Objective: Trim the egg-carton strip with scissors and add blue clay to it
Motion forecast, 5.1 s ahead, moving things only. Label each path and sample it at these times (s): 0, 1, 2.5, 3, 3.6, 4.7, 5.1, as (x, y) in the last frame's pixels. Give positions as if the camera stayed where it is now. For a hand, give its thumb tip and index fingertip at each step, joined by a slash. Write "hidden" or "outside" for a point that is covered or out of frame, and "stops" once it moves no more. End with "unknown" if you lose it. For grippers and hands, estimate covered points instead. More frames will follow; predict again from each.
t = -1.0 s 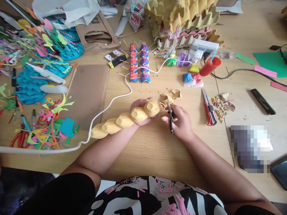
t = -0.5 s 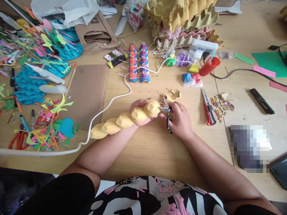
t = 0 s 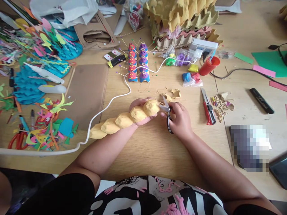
yellow egg-carton strip: hidden (124, 121) (124, 121) (127, 123) (133, 108) (130, 113) (129, 114)
black-handled scissors: (168, 113) (165, 118) (172, 113) (173, 118) (181, 111) (173, 111) (169, 111)
right hand: (161, 112)/(165, 107) (155, 119)/(159, 110) (159, 116)/(164, 110) (160, 122)/(165, 119) (168, 114)/(170, 111) (161, 112)/(167, 106) (160, 115)/(164, 106)

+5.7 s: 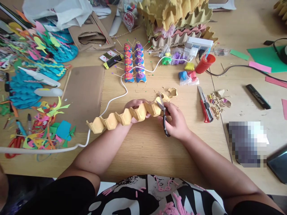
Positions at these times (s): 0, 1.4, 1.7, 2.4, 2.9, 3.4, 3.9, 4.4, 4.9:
black-handled scissors: (164, 115) (165, 111) (165, 111) (169, 110) (167, 112) (167, 111) (166, 111) (171, 110) (165, 113)
left hand: (144, 96)/(144, 104) (143, 100)/(145, 107) (142, 101)/(146, 107) (143, 102)/(147, 108) (143, 103)/(146, 108) (143, 103)/(147, 107) (144, 103)/(147, 107) (143, 95)/(145, 100) (145, 98)/(150, 100)
right hand: (155, 117)/(159, 108) (158, 113)/(160, 110) (158, 113)/(161, 109) (158, 114)/(162, 105) (161, 113)/(161, 107) (161, 113)/(162, 105) (163, 112)/(162, 106) (159, 110)/(164, 105) (155, 115)/(160, 108)

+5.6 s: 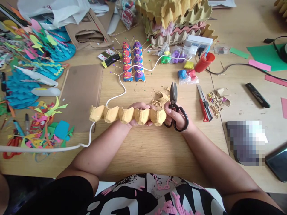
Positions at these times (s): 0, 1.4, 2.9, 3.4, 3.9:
black-handled scissors: (174, 108) (174, 108) (164, 114) (163, 113) (166, 110)
left hand: (148, 107)/(152, 112) (147, 99)/(160, 100) (146, 96)/(157, 93) (146, 96)/(153, 92) (144, 92)/(150, 88)
right hand: (165, 109)/(166, 111) (166, 111)/(163, 108) (161, 118)/(157, 118) (161, 116)/(157, 117) (161, 111)/(159, 114)

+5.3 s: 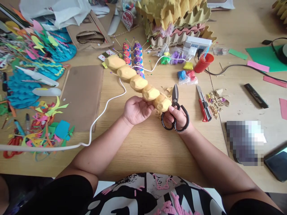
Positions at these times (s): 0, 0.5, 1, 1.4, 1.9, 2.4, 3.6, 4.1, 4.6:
yellow egg-carton strip: (138, 83) (134, 79) (129, 71) (128, 71) (133, 70) (134, 72) (132, 73) (133, 74) (132, 72)
black-handled scissors: (175, 107) (170, 109) (164, 112) (159, 111) (159, 110) (159, 110) (160, 110) (160, 110) (163, 108)
left hand: (144, 98)/(149, 95) (154, 101)/(152, 89) (149, 95)/(146, 83) (146, 95)/(145, 83) (145, 94)/(144, 84) (144, 93)/(144, 84) (141, 91)/(142, 83) (141, 90)/(143, 84) (142, 92)/(141, 81)
right hand: (168, 104)/(173, 119) (157, 111)/(161, 107) (157, 113)/(159, 105) (156, 114)/(158, 103) (160, 113)/(158, 104) (160, 112)/(159, 105) (161, 112)/(160, 106) (160, 112)/(160, 107) (160, 110)/(163, 107)

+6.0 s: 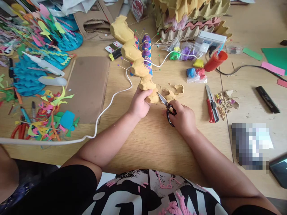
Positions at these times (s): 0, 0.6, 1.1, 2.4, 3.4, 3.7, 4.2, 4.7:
yellow egg-carton strip: (137, 63) (151, 64) (155, 70) (158, 73) (166, 72) (165, 72) stops
black-handled scissors: (168, 106) (172, 105) (170, 106) (171, 106) (176, 104) (172, 106) stops
left hand: (152, 90)/(150, 77) (157, 95)/(159, 81) (154, 96)/(160, 88) (156, 98)/(160, 94) (161, 91)/(166, 92) (159, 90)/(167, 90) (158, 89)/(165, 90) (157, 90)/(164, 91)
right hand: (165, 109)/(168, 106) (165, 107)/(171, 102) (167, 109)/(170, 103) (164, 108)/(170, 103) (168, 105)/(174, 101) (167, 108)/(170, 103) (165, 109)/(167, 104) (166, 109)/(167, 104)

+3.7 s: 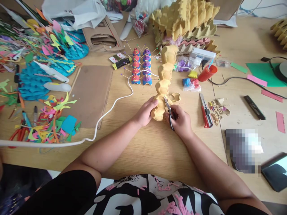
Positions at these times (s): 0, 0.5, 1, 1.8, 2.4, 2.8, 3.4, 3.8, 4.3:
yellow egg-carton strip: (164, 82) (162, 82) (162, 82) (156, 83) (152, 80) (152, 81) (152, 81) (156, 80) (158, 82)
black-handled scissors: (170, 112) (168, 112) (168, 112) (166, 110) (166, 109) (166, 109) (167, 109) (174, 106) (172, 112)
left hand: (158, 98)/(165, 98) (157, 97)/(163, 98) (157, 97)/(162, 98) (150, 92)/(159, 93) (147, 91)/(157, 93) (147, 91)/(156, 93) (146, 89)/(156, 89) (149, 91)/(157, 92) (150, 91)/(157, 99)
right hand: (165, 113)/(168, 109) (164, 114)/(165, 110) (164, 115)/(165, 110) (165, 115)/(166, 105) (167, 115)/(165, 105) (167, 114)/(166, 105) (169, 114)/(167, 105) (170, 111)/(172, 103) (164, 114)/(169, 106)

